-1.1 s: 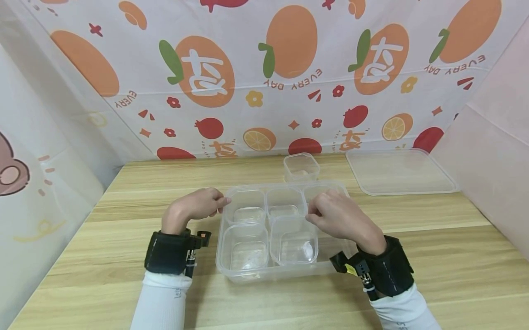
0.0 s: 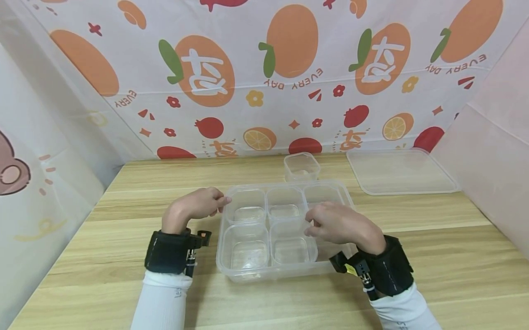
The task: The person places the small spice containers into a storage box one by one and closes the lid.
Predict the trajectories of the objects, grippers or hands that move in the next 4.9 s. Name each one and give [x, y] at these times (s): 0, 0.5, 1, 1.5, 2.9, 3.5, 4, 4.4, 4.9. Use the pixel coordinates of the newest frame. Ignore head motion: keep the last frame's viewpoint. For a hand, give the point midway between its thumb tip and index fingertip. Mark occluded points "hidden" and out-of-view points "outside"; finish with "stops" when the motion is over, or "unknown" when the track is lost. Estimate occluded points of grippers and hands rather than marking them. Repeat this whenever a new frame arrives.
right hand: [295, 236] [304, 238] [302, 238] [302, 239] [313, 153] [311, 147] [310, 155] [315, 161] [308, 166]

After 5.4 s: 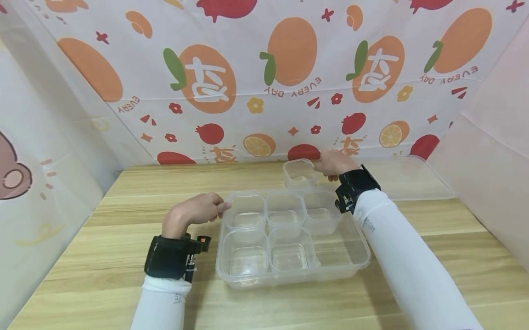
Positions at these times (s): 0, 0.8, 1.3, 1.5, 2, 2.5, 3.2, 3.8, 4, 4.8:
small clear plastic container: [301, 174] [300, 173] [301, 174] [301, 171] [303, 168] [303, 162] [304, 157] [306, 156] [305, 158] [309, 161]
right hand: [305, 171] [304, 178] [306, 178] [303, 170] [305, 163] [306, 156] [311, 151] [314, 150] [315, 151] [320, 154]

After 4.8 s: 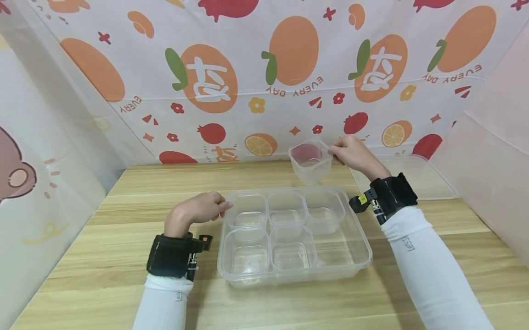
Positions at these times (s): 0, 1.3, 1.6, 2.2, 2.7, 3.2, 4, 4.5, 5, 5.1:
small clear plastic container: [311, 161] [318, 169] [321, 172] [323, 178] [325, 181] [328, 185] [331, 193] [334, 197] [338, 204] [339, 206]
right hand: [322, 154] [332, 162] [334, 166] [337, 172] [339, 174] [341, 177] [346, 183] [346, 186] [348, 192] [349, 193]

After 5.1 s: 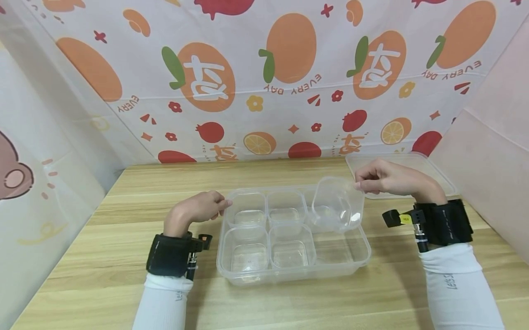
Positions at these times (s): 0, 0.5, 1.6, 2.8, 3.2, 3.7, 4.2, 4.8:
small clear plastic container: [337, 204] [340, 215] [343, 231] [340, 233] [337, 237] [335, 241] stops
right hand: [347, 191] [349, 199] [350, 212] [341, 215] [335, 220] stops

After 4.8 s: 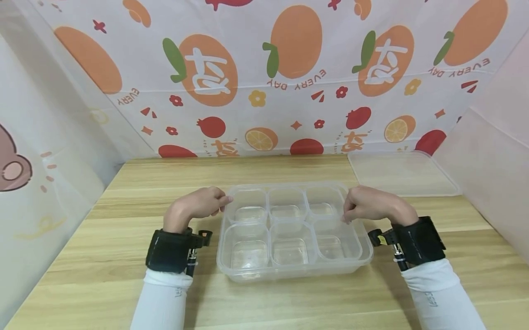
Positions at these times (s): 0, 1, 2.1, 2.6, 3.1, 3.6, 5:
right hand: [336, 222] [345, 213] [346, 212] [346, 211] [360, 185] [364, 186] [367, 196]

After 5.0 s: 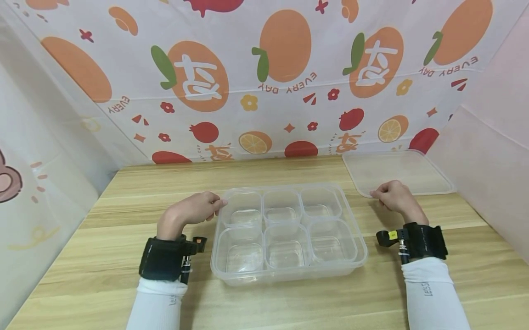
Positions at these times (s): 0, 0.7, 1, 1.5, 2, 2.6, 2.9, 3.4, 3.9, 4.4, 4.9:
right hand: [361, 197] [360, 197] [358, 197] [358, 197] [361, 200] [370, 206] [372, 207] [373, 207] [374, 203] [376, 192] [382, 187]

